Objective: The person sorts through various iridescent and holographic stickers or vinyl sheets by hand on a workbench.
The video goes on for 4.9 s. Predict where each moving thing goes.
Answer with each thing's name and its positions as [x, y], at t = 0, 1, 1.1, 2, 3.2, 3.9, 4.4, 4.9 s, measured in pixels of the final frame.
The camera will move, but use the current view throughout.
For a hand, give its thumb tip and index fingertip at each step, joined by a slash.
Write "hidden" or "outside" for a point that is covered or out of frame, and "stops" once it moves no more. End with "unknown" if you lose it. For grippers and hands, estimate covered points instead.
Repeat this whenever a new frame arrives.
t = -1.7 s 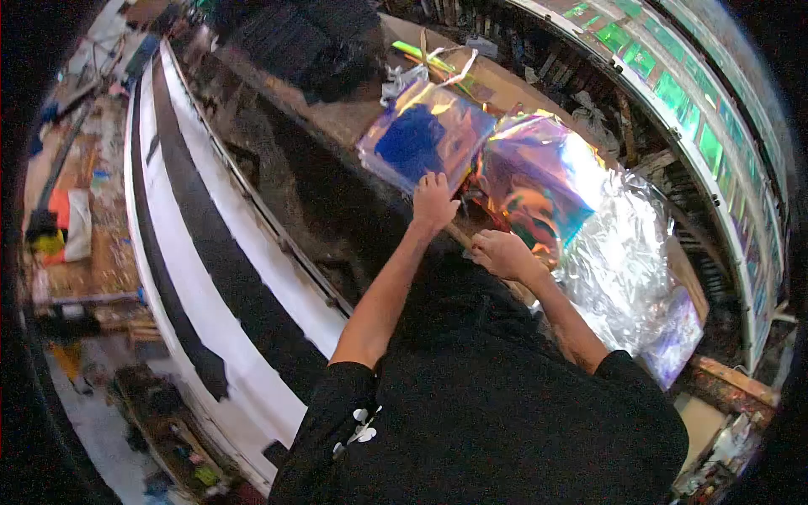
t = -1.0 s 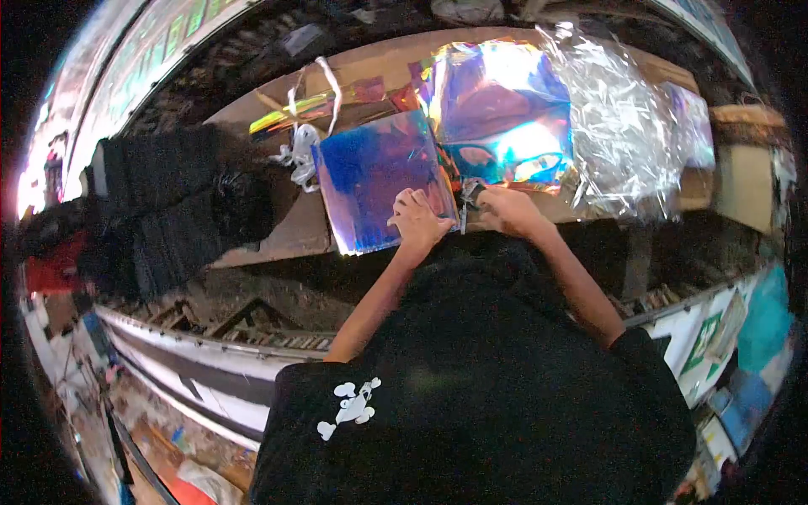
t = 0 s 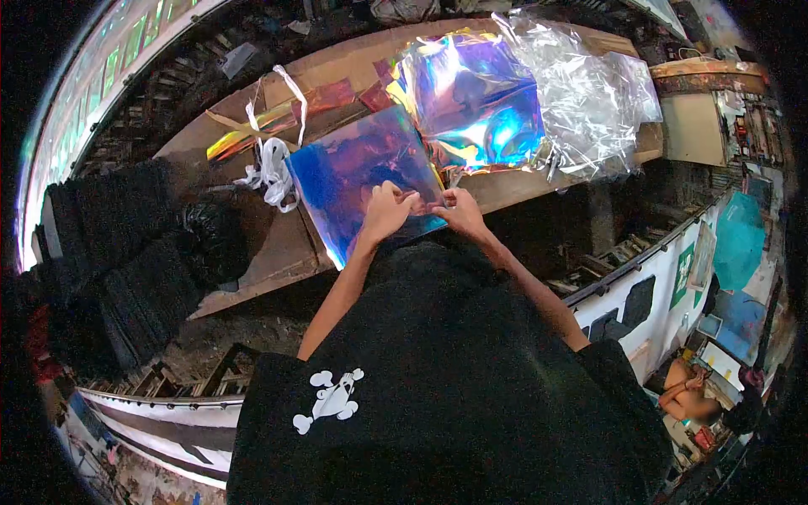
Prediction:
iridescent film sheet: [364, 181] [361, 178] [362, 178] [361, 181] [346, 179] [348, 178] [345, 189] [354, 178]
left hand: [416, 197]/[396, 193] [440, 199]/[416, 199] [439, 200]/[416, 204] [420, 205]/[407, 208] [409, 206]/[390, 207] [386, 201]/[386, 202] [414, 205]/[409, 200] [428, 222]/[413, 198]
right hand: [436, 210]/[445, 195] [441, 213]/[443, 205] [435, 219]/[437, 208] [420, 221]/[417, 198] [410, 213]/[401, 195] [431, 193]/[429, 183] [415, 211]/[406, 194] [430, 184]/[412, 177]

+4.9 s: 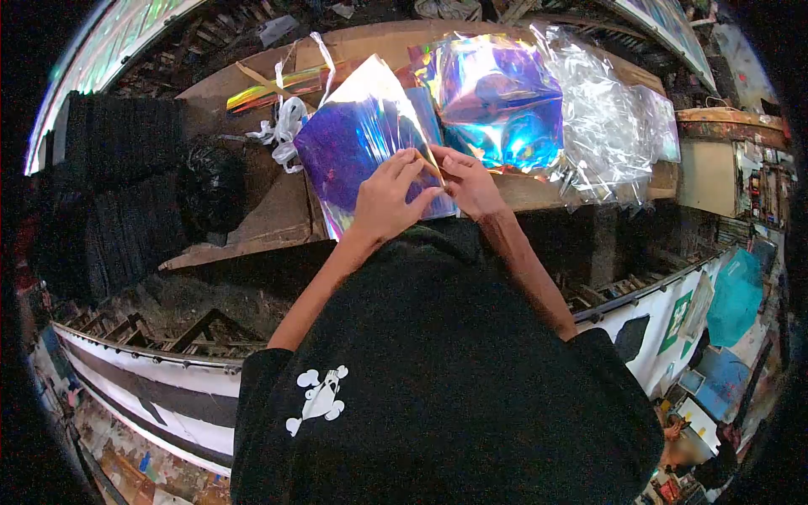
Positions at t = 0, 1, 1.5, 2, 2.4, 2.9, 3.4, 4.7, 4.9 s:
iridescent film sheet: [366, 145] [362, 144] [354, 142] [355, 151] [357, 150] [359, 150] [358, 145] [278, 178] [376, 162]
left hand: [434, 191]/[423, 164] [390, 165]/[393, 173] [364, 167]/[369, 180] [396, 184]/[394, 188] [399, 184]/[399, 184] [407, 189]/[407, 189] [415, 167]/[395, 160] [211, 135]/[213, 138] [367, 113]/[343, 93]
right hand: [443, 155]/[425, 148] [437, 174]/[432, 157] [430, 173]/[438, 156] [425, 152]/[414, 158] [427, 160]/[417, 156] [430, 165]/[420, 158] [418, 181]/[411, 168] [441, 166]/[459, 140] [404, 185]/[409, 140]

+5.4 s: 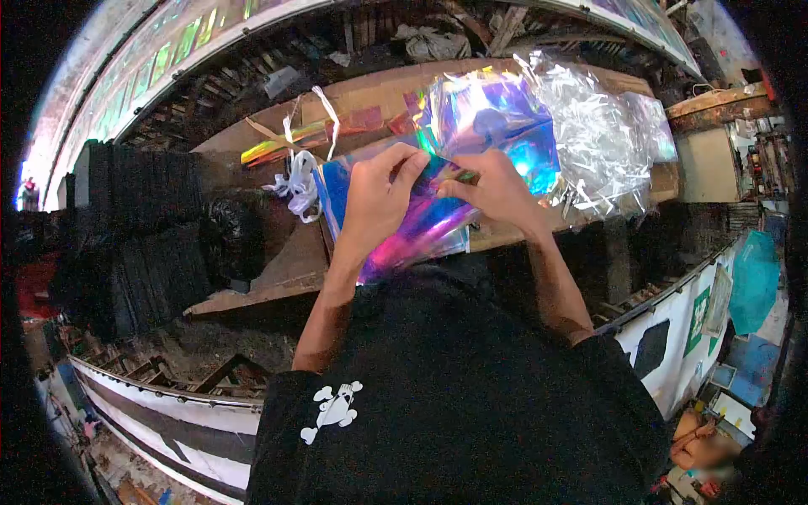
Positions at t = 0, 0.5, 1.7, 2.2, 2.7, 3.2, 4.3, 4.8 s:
iridescent film sheet: [414, 217] [412, 199] [402, 177] [398, 179] [383, 196] [437, 182] [498, 134] [510, 127]
clear plastic backing film: hidden hidden hidden hidden hidden [560, 156] [634, 123] [646, 115]
left hand: [427, 159]/[423, 162] [403, 150]/[399, 158] [387, 163]/[386, 167] [412, 176]/[397, 181] [412, 172]/[389, 190] [452, 169]/[456, 164] [483, 156]/[480, 166] [521, 148]/[503, 141]
right hand: [441, 190]/[447, 174] [425, 159]/[438, 143] [413, 136]/[416, 133] [410, 135]/[417, 130] [404, 203]/[416, 185] [496, 162]/[500, 147] [678, 107]/[680, 107] [650, 122]/[647, 120]

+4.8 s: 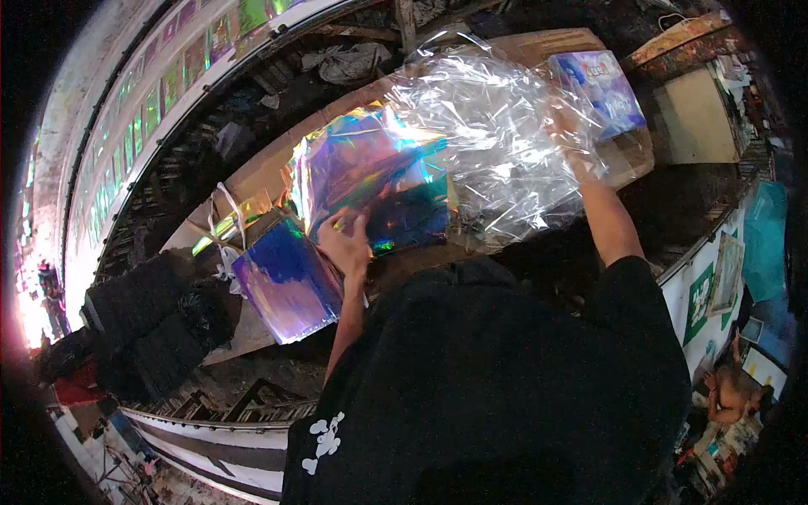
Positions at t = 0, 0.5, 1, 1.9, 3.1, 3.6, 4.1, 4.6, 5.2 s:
iridescent film sheet: [372, 177] [371, 182] [361, 191] stops
iridescent film sheet: [288, 280] [288, 280] [288, 280] [298, 273] [287, 293] [302, 259] [307, 241] [278, 199] [285, 248]
clear plastic backing film: [499, 133] [498, 133] [497, 141] [478, 151] [470, 159] stops
left hand: [362, 218]/[341, 218] [464, 172]/[458, 169] [388, 238]/[384, 231] [327, 293]/[299, 284] [207, 338]/[207, 331] [215, 294]/[224, 293] [166, 289]/[170, 287] [194, 287]/[203, 281] [202, 289]/[214, 271]
right hand: [553, 112]/[552, 108] [494, 156]/[493, 137] [507, 136]/[511, 110] [491, 135]/[502, 131] [255, 285]/[240, 270] [239, 283]/[243, 275] [210, 267]/[205, 264] [224, 295]/[208, 281] [222, 292]/[208, 271]

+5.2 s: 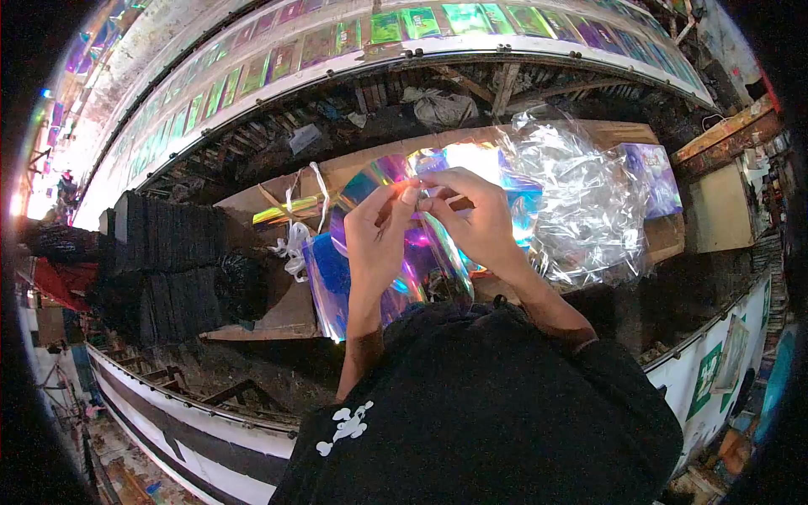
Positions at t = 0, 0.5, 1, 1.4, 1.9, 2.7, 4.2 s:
iridescent film sheet: [407, 227] [405, 220] [398, 232] [397, 230] [394, 230] [392, 232] [422, 238]
left hand: [409, 188]/[418, 183] [410, 186]/[421, 187] [416, 186]/[421, 191] [412, 184]/[420, 190] [409, 183]/[418, 194] [409, 189]/[418, 196] [429, 191]/[438, 198]
right hand: [427, 202]/[423, 176] [431, 197]/[428, 180] [433, 193]/[425, 184] [431, 194]/[424, 187] [422, 198]/[419, 188] [422, 200]/[419, 192] [453, 203]/[445, 199]

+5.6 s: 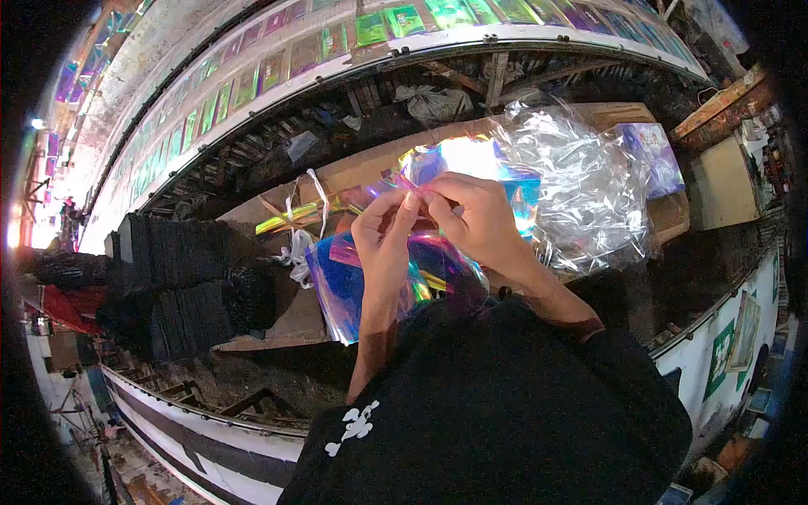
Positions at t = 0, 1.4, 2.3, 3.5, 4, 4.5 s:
iridescent film sheet: [410, 246] [432, 244] [511, 188] [479, 200] stops
clear plastic backing film: hidden hidden [580, 162] [576, 182] [581, 180] [585, 180]
left hand: [411, 198]/[420, 194] [438, 204]/[427, 212] [471, 174]/[470, 182] [435, 254]/[427, 253] [419, 277]/[415, 275] [392, 298]/[385, 298]
right hand: [431, 198]/[430, 193] [450, 227]/[436, 203] [608, 142]/[603, 144] [590, 210]/[598, 191] [558, 219]/[564, 193] [562, 190]/[565, 172]

